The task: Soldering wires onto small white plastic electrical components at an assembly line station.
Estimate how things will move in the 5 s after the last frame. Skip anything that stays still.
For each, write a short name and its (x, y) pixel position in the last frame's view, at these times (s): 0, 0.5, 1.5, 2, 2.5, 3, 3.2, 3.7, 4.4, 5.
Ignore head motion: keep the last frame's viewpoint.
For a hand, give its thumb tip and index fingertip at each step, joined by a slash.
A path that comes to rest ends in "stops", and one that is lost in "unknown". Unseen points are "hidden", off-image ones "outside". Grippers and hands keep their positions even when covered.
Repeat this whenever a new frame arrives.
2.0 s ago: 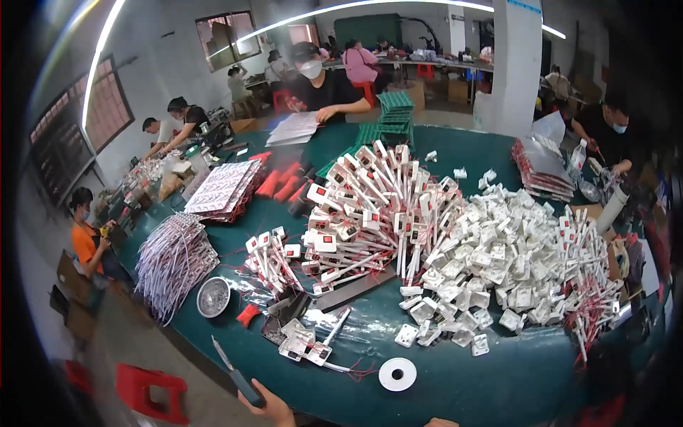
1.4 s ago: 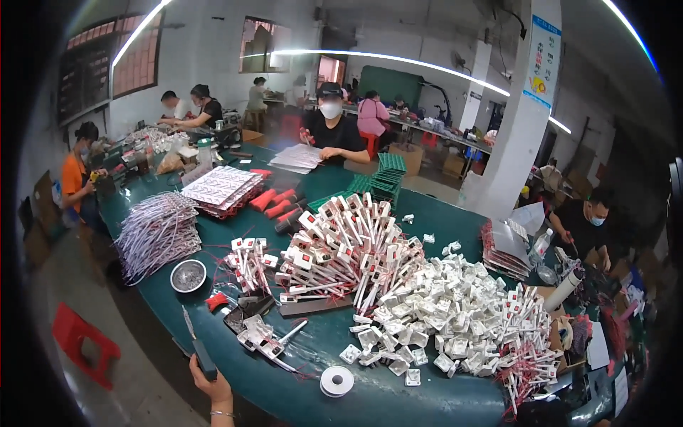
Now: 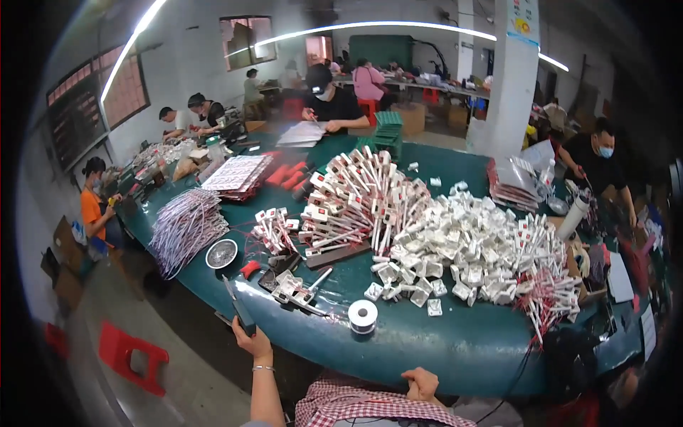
dark green soldering gun: (242, 314) hidden hidden hidden (189, 355) (196, 362) (201, 355) (209, 351) (221, 339) (221, 352)
left hand: (253, 322)/(236, 316) (253, 316)/(240, 311) (268, 286)/(255, 282) (239, 313)/(225, 314) (203, 344)/(199, 346) (212, 352)/(206, 353) (218, 345)/(212, 345) (225, 341)/(218, 340) (242, 331)/(233, 329) (243, 342)/(234, 340)
right hand: (411, 377)/(404, 372) (389, 376)/(390, 374) (378, 385)/(387, 384) (385, 387)/(388, 386) (427, 309)/(422, 299) (406, 293)/(411, 285) (417, 291)/(420, 284) (388, 238)/(395, 239) (392, 297)/(395, 294) (385, 264)/(384, 259)

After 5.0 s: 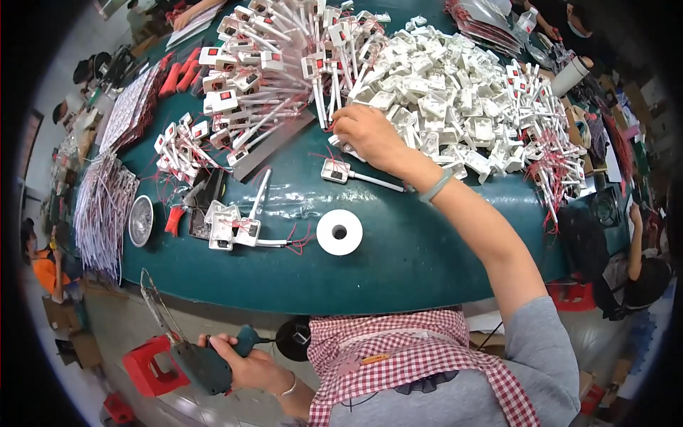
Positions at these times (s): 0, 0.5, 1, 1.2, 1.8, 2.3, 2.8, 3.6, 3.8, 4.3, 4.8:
dark green soldering gun: (200, 365) (206, 364) (216, 365) (218, 363) (231, 345) (292, 287) (293, 289) (287, 310) (284, 315) (274, 306) (329, 211)
white square plug base: (337, 140) (342, 173) (344, 225) (344, 223) (341, 230) stops
white switch housing with cable and red wires: (336, 171) (336, 171) (336, 171) (336, 171) (338, 183) (362, 297) (365, 282) (363, 300) (359, 301) (381, 306) hidden
left hand: (212, 337)/(202, 338) (219, 336)/(209, 336) (233, 338)/(220, 337) (239, 337)/(225, 335) (256, 328)/(234, 320) (333, 286)/(302, 271) (331, 283)/(308, 269) (320, 299)/(299, 285) (314, 303)/(295, 291) (322, 291)/(322, 274) (344, 230)/(346, 214)
right hand: (342, 137)/(338, 131) (353, 190)/(359, 177) (345, 244)/(342, 232) (346, 244)/(344, 231) (376, 192)/(374, 184) (393, 279)/(382, 275) (380, 266)/(378, 256) (362, 283)/(360, 269) (355, 290)/(358, 283) (371, 288)/(370, 281) (358, 291)/(356, 284)

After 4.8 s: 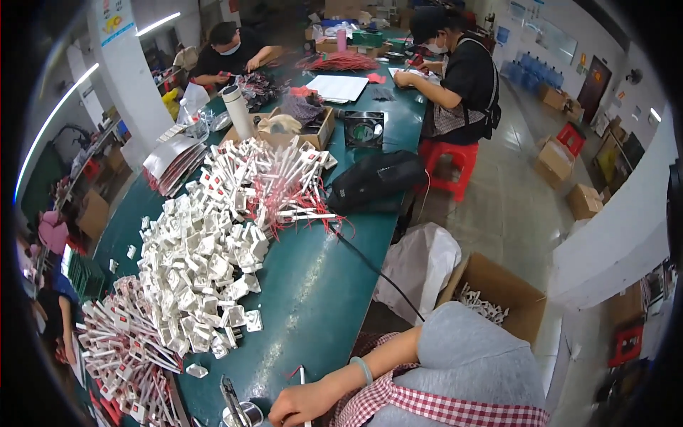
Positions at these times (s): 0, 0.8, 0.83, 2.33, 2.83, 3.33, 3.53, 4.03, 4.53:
dark green soldering gun: (234, 408) (234, 391) (233, 392) outside outside outside outside outside outside
white switch housing with cable and red wires: hidden hidden hidden (268, 413) (255, 409) (251, 409) (250, 408) hidden hidden
left hand: (253, 406)/(241, 399) (255, 420)/(247, 414) (256, 422)/(249, 416) outside (246, 425)/outside outside outside outside outside
right hand: outside outside outside (252, 412)/(245, 408) (244, 405)/(243, 402) (244, 409)/(239, 407) stops

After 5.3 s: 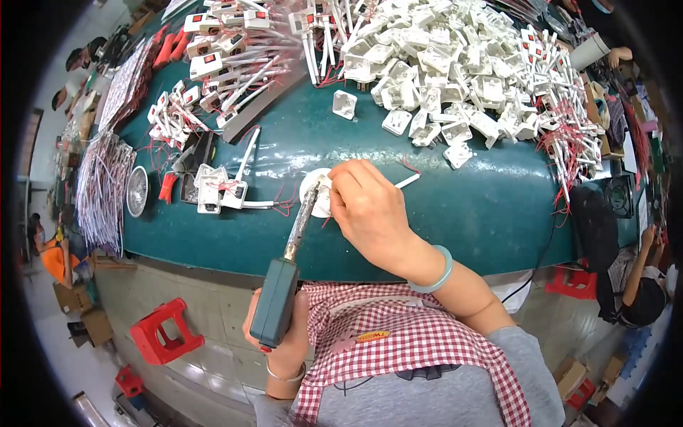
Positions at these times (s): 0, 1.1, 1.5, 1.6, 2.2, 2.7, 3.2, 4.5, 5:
dark green soldering gun: (275, 296) (276, 263) (290, 222) (288, 221) (285, 192) (288, 190) (271, 277) (280, 294) (280, 293)
left hand: (301, 293)/(288, 291) (315, 257)/(295, 250) (321, 221)/(306, 214) (319, 220)/(302, 209) (316, 199)/(300, 198) (313, 197)/(299, 193) (299, 275)/(281, 272) (305, 297)/(291, 293) (306, 295)/(292, 294)
right hand: (340, 192)/(338, 185) (339, 196)/(339, 188) (337, 197)/(337, 187) (334, 204)/(334, 195) (339, 198)/(344, 193) (336, 195)/(337, 190) stops

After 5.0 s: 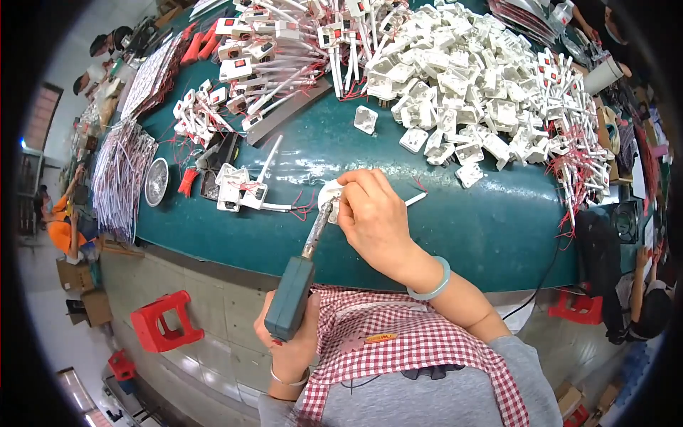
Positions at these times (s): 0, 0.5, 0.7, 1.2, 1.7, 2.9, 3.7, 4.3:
dark green soldering gun: (290, 292) (281, 299) (276, 299) (244, 301) (195, 299) (159, 272) (179, 290) (191, 278)
white square plug base: (333, 203) (333, 203) (333, 203) (333, 203) (333, 203) (228, 179) stops
white switch housing with cable and red wires: hidden hidden hidden hidden (366, 224) (228, 199) stops
white square plug base: (365, 120) (365, 120) (365, 120) (365, 120) (365, 120) (365, 120) (372, 131) (347, 194)
left hand: (315, 297)/(302, 294) (309, 300)/(294, 294) (306, 300)/(289, 291) (275, 293)/(260, 286) (213, 290)/(202, 285) (176, 264)/(169, 263) (196, 293)/(193, 280) (216, 293)/(212, 270)
right hand: (348, 202)/(350, 199) (348, 202)/(350, 199) (348, 202)/(350, 199) (348, 204)/(350, 192) (373, 240)/(375, 205) (248, 200)/(242, 171) (372, 128)/(369, 117) (357, 184)/(353, 176)

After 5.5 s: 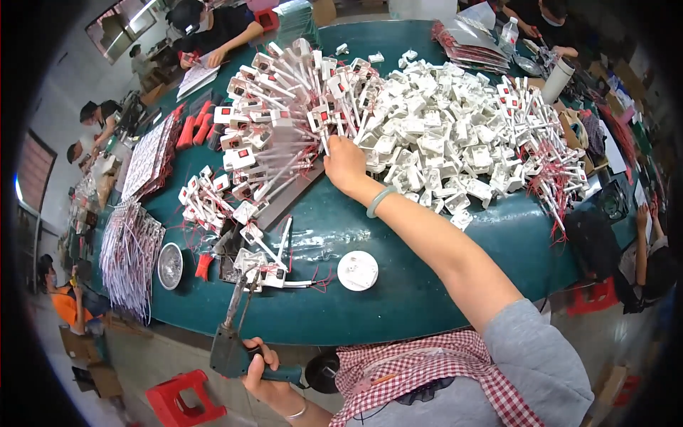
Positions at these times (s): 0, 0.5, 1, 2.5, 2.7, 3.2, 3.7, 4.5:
dark green soldering gun: (231, 350) (273, 301) (322, 304) (310, 283) (304, 318) (316, 349) (323, 348) (318, 351)
white switch housing with cable and red wires: hidden (351, 290) (371, 313) (372, 288) (371, 289) (369, 289) (369, 289) hidden
left hand: (256, 358)/(246, 340) (320, 307)/(286, 287) (365, 308)/(338, 294) (340, 288)/(321, 278) (335, 316)/(316, 307) (341, 349)/(325, 341) (344, 348)/(333, 343) (341, 351)/(330, 346)
right hand: (326, 156)/(331, 149) (398, 252)/(387, 247) (373, 312)/(370, 301) (370, 267)/(371, 264) (371, 268)/(368, 263) (368, 263)/(367, 261) (367, 263)/(368, 261) unknown

